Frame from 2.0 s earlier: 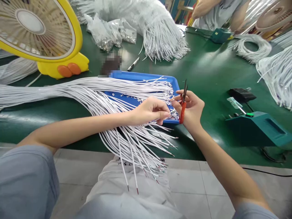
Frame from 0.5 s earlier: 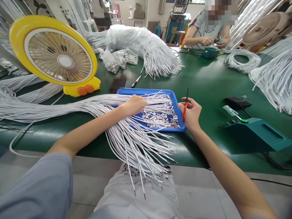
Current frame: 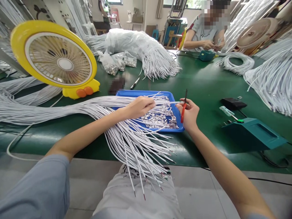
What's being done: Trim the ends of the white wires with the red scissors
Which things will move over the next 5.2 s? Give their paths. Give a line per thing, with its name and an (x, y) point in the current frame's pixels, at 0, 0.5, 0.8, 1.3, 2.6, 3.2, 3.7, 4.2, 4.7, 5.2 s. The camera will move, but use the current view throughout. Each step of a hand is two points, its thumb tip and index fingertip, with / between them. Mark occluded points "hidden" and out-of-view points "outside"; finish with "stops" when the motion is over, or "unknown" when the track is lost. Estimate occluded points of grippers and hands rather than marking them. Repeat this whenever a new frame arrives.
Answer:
red-handled scissors: (184, 106) (180, 111) (183, 112) (178, 115) (173, 118) (169, 118) (167, 119) (167, 120) (167, 120) (171, 117)
white wire: (157, 103) (156, 119) (160, 118) (161, 119) (157, 119) (157, 119) (156, 118) (157, 118) (156, 118) (155, 114)
left hand: (155, 105)/(153, 110) (167, 119)/(165, 122) (165, 118)/(166, 119) (165, 117)/(164, 120) (164, 117)/(161, 117) (165, 117)/(157, 115) (164, 117)/(157, 117) (164, 117)/(158, 117) (166, 118)/(157, 117) (162, 111)/(157, 113)
right hand: (176, 104)/(180, 100) (169, 111)/(172, 105) (169, 114)/(173, 106) (165, 117)/(169, 108) (164, 117)/(166, 111) (161, 120)/(162, 112) (160, 121)/(160, 114) (159, 123)/(158, 115) (159, 122)/(159, 114) (164, 117)/(163, 111)

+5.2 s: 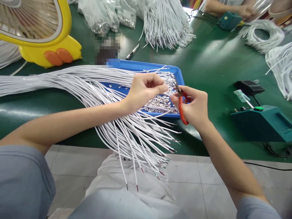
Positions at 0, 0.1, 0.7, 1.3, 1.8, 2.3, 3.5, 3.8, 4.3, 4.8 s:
red-handled scissors: (181, 99) (188, 98) (200, 98) (196, 99) (205, 97) (199, 98) (200, 84) (199, 84) (200, 84) (204, 86)
white wire: (160, 94) (162, 95) (166, 107) (165, 108) (166, 109) (167, 108) (159, 150) hidden hidden hidden
left hand: (171, 90)/(163, 92) (172, 90)/(167, 92) (176, 101)/(171, 108) (175, 105)/(171, 105) (176, 103)/(172, 108) (175, 102)/(171, 105) (180, 171)/(170, 162) (153, 92)/(150, 95) (132, 80)/(135, 85) (133, 77)/(135, 81)
right hand: (170, 98)/(171, 91) (175, 94)/(176, 88) (177, 98)/(185, 86) (174, 102)/(184, 91) (181, 99)/(193, 87) (176, 99)/(186, 90) (189, 82)/(194, 76) (189, 83)/(193, 77) (190, 82)/(194, 76) (195, 81)/(199, 75)

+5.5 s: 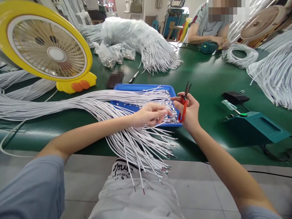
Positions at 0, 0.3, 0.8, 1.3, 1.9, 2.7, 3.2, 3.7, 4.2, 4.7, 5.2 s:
red-handled scissors: (185, 102) (184, 106) (184, 108) (182, 109) (174, 111) (168, 114) (169, 113) (180, 109) (180, 111) stops
white wire: (156, 123) (157, 115) (158, 120) (157, 118) (155, 116) (152, 119) (151, 118) (156, 121) stops
left hand: (172, 116)/(174, 121) (166, 110)/(167, 109) (171, 116)/(166, 119) (169, 112)/(165, 113) (167, 109)/(163, 109) (164, 110)/(161, 111) (163, 108)/(161, 109) (166, 115)/(166, 119) (168, 119)/(164, 122) (168, 120)/(165, 119) (168, 117)/(162, 123)
right hand: (173, 102)/(178, 95) (169, 106)/(174, 99) (169, 110)/(175, 102) (167, 110)/(171, 102) (163, 113)/(165, 104) (162, 117)/(160, 108) (163, 115)/(161, 109) (167, 111)/(171, 102) (165, 116)/(170, 105) (167, 114)/(171, 106) (167, 114)/(171, 106)

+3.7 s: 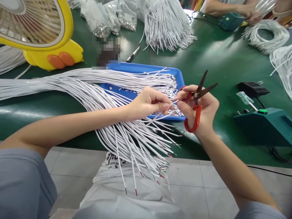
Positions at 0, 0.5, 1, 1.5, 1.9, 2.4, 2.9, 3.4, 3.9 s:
red-handled scissors: (197, 101) (196, 104) (198, 102) (198, 104) (195, 104) (199, 92) (198, 87) (201, 86) (201, 85)
white wire: (159, 115) (159, 118) (160, 117) (159, 117) (159, 117) (156, 113) (169, 171) hidden hidden
left hand: (174, 108)/(173, 112) (176, 114)/(169, 117) (176, 114)/(171, 112) (176, 111)/(166, 118) (173, 109)/(170, 116) (177, 103)/(170, 105) (190, 194)/(178, 196) (138, 88)/(139, 92) (139, 85)/(136, 87)
right hand: (176, 101)/(183, 89) (172, 109)/(182, 94) (175, 106)/(182, 96) (175, 106)/(184, 95) (174, 106)/(183, 95) (182, 92)/(190, 83) (188, 85)/(194, 79) stops

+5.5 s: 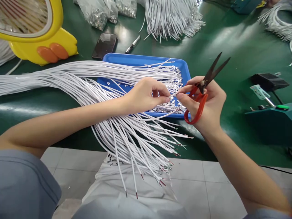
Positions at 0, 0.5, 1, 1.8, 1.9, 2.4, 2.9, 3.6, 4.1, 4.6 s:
red-handled scissors: (202, 89) (199, 93) (186, 96) (210, 100) (210, 100) (191, 99) (180, 102) (180, 101) (180, 102) (177, 101)
white wire: (165, 99) (162, 90) (158, 90) (163, 95) (163, 95) (164, 94) (163, 93) stops
left hand: (170, 99)/(170, 101) (168, 90)/(168, 92) (164, 82)/(167, 90) (170, 95)/(169, 99) (170, 95)/(169, 99) (169, 90)/(170, 96) (169, 88)/(169, 97) (172, 89)/(171, 98) (174, 91)/(172, 98) (180, 90)/(172, 95)
right hand: (176, 95)/(186, 85) (179, 93)/(185, 85) (172, 97)/(175, 87) (186, 97)/(195, 86) (184, 98)/(193, 86) (174, 98)/(179, 88) (168, 103)/(169, 92) (166, 104)/(168, 94) (166, 103)/(168, 95) (168, 101)/(170, 91)

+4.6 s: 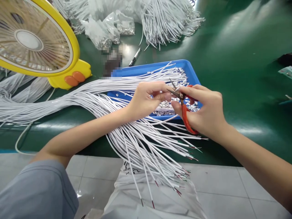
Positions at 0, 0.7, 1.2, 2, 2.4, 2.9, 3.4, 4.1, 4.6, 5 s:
red-handled scissors: (182, 102) (207, 97) (203, 97) (202, 97) (199, 94) (212, 79) (222, 74) (224, 73) (228, 72) (230, 77)
white wire: (165, 95) (172, 102) (170, 103) (168, 104) (169, 101) (168, 116) (175, 147) hidden hidden hidden
white wire: hidden hidden hidden hidden hidden hidden hidden (145, 79) (153, 69) (162, 104)
left hand: (179, 91)/(174, 97) (178, 99)/(177, 103) (178, 104)/(178, 105) (176, 103)/(171, 103) (174, 100)/(175, 104) (181, 122)/(173, 122) (186, 150)/(174, 145) (134, 88)/(137, 91) (144, 85)/(145, 88) (179, 105)/(184, 108)
right hand: (173, 103)/(173, 93) (180, 98)/(187, 85) (178, 100)/(185, 88) (176, 101)/(184, 86) (179, 96)/(184, 83) (197, 76)/(203, 69) (204, 74)/(211, 65) (205, 73)/(213, 65) (208, 72)/(216, 63) (211, 71)/(223, 60)

